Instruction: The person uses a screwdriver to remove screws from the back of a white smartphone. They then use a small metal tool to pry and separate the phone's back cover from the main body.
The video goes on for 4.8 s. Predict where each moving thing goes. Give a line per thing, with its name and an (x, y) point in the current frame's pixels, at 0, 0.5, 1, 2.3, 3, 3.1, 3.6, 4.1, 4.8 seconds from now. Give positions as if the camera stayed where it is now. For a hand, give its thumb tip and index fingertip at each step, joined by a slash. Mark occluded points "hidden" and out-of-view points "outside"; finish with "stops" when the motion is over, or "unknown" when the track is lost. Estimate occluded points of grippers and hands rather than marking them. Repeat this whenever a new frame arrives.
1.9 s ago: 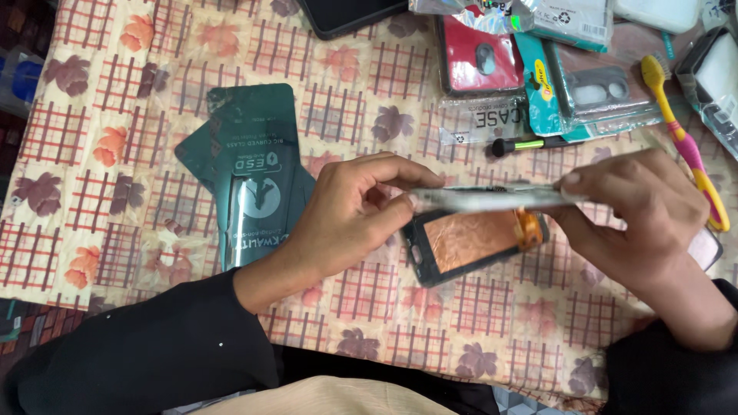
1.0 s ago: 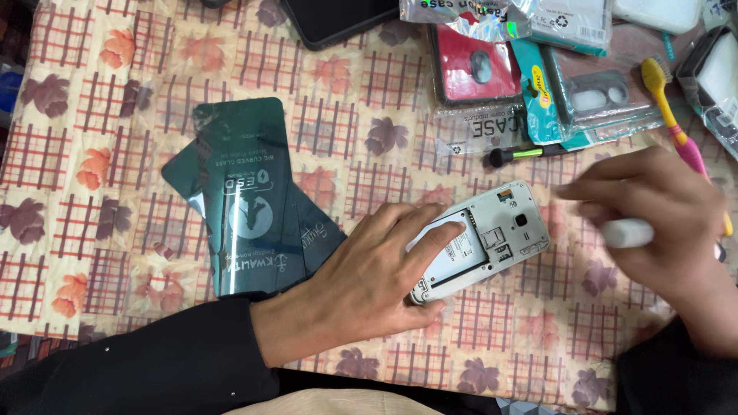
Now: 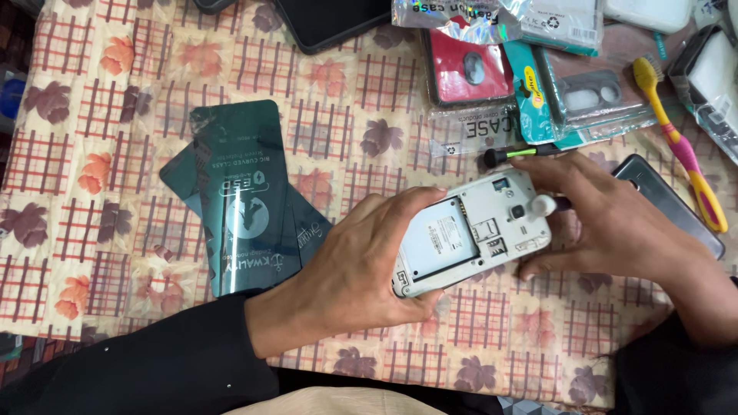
white smartphone body: (470, 233) (465, 207) (461, 213) (488, 229) (466, 230) (459, 229) (525, 226) (463, 186) (342, 78)
purple and white screwdriver: (553, 205) (608, 197) (564, 228) (590, 296) (550, 324) (539, 320) (695, 240) (609, 185) (614, 211)
black screen panel with copper foil: hidden (556, 245) (561, 258) (653, 223) stops
left hand: (434, 302)/(439, 194) (427, 279)/(414, 172) (422, 281)/(414, 178) (435, 247)/(415, 149) (379, 193)/(374, 139) (379, 194)/(373, 140) (441, 247)/(451, 233) (433, 222)/(437, 221) (360, 135)/(363, 107)
right hand: (531, 275)/(523, 162) (611, 250)/(583, 170) (583, 281)/(553, 211) (552, 282)/(571, 245) (533, 268)/(537, 259) (526, 265)/(544, 266) (598, 227)/(619, 203) (584, 217)/(693, 142) (548, 216)/(636, 178)

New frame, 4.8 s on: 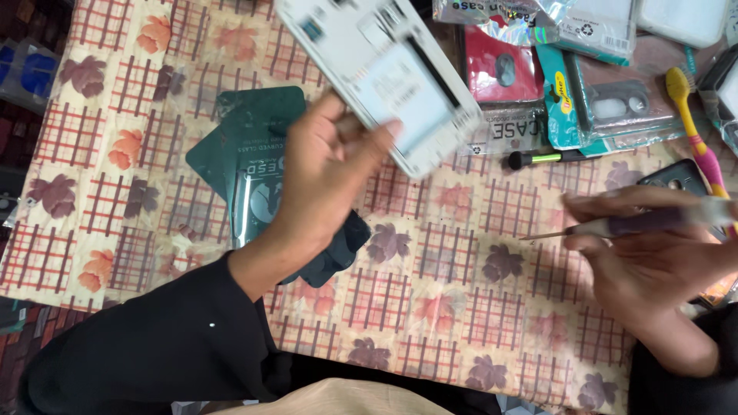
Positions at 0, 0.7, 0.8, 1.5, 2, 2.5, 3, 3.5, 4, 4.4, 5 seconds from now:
white smartphone body: (381, 69) (488, 170) (496, 167) stops
purple and white screwdriver: (640, 221) (609, 311) (614, 309) (572, 288) (550, 306) (534, 306) (538, 307) (517, 298) (535, 310) (539, 312) (531, 310)
left hand: (394, 128)/(397, 100) (471, 243)/(474, 190) (470, 241)/(474, 184) (469, 239)/(470, 183) (468, 241)/(471, 185) (467, 240)/(470, 183) (469, 239)/(471, 181) (468, 242)/(469, 185) (469, 241)/(467, 190) (470, 240)/(471, 183) (470, 242)/(465, 188)
right hand: (569, 222)/(666, 189) (556, 314)/(537, 291) (552, 316)/(533, 281) (648, 308)/(521, 268) (611, 339)/(524, 285) (584, 338)/(521, 287) (568, 344)/(561, 333) (521, 358)/(531, 316) (553, 349)/(524, 307) (552, 361)/(502, 293) (573, 359)/(527, 302)

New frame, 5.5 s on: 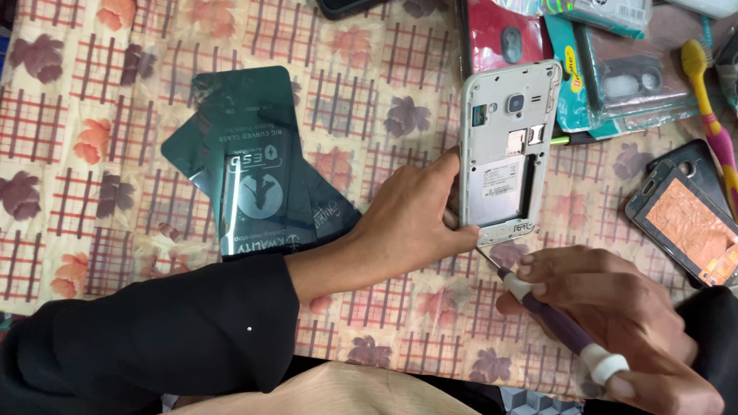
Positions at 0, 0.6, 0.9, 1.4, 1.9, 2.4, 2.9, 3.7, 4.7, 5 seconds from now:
white smartphone body: (507, 153) (507, 153) (497, 164) (500, 164) (500, 164) (502, 163) (504, 163) (501, 161) (496, 158) (491, 154)
purple and white screwdriver: (553, 319) (637, 322) (623, 309) (618, 318) (617, 328) (614, 326) (622, 329) (564, 278) (594, 251) (582, 242)
left hand: (472, 230)/(469, 174) (473, 233)/(471, 174) (469, 245)/(467, 179) (466, 245)/(469, 172) (467, 243)/(469, 175) (468, 244)/(470, 176) (471, 244)/(468, 177) (475, 245)/(472, 173) (471, 242)/(468, 172) (472, 237)/(473, 172)
right hand: (597, 354)/(546, 292) (606, 317)/(591, 289) (592, 316)/(611, 281) (577, 319)/(592, 275) (663, 343)/(598, 301) (603, 343)/(593, 294) (705, 370)/(601, 308) (517, 270)/(566, 251) (542, 251)/(564, 228) (572, 254)/(566, 228)

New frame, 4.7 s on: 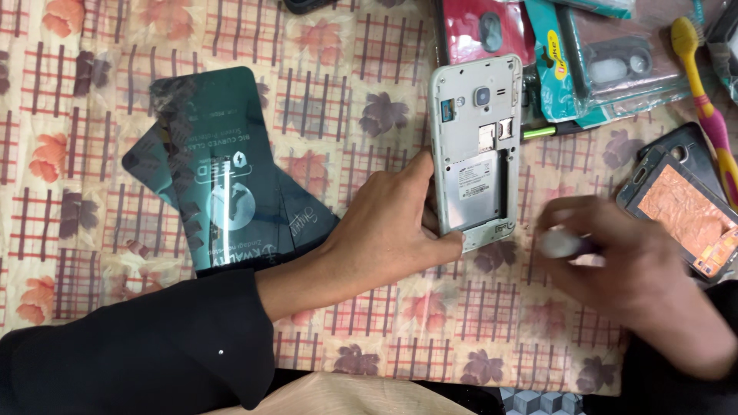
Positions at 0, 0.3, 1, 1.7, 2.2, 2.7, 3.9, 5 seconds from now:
white smartphone body: (476, 153) (471, 149) (353, 2) (428, 51) (472, 209) (466, 260) (435, 280) (438, 281)
purple and white screwdriver: (579, 243) (569, 234) (472, 174) (572, 144) (710, 193) (691, 249) (618, 315) (508, 293)
left hand: (455, 240)/(450, 168) (456, 235)/(454, 168) (366, 84)/outside (406, 159)/(410, 56) (443, 234)/(454, 209) (436, 288)/(470, 205) (452, 262)/(439, 237) (457, 260)/(443, 233)
right hand: (528, 245)/(549, 221) (559, 246)/(553, 220) (433, 187)/(437, 151) (527, 123)/(589, 62) (671, 212)/(700, 172) (618, 249)/(674, 223) (565, 317)/(587, 293) (486, 273)/(465, 292)

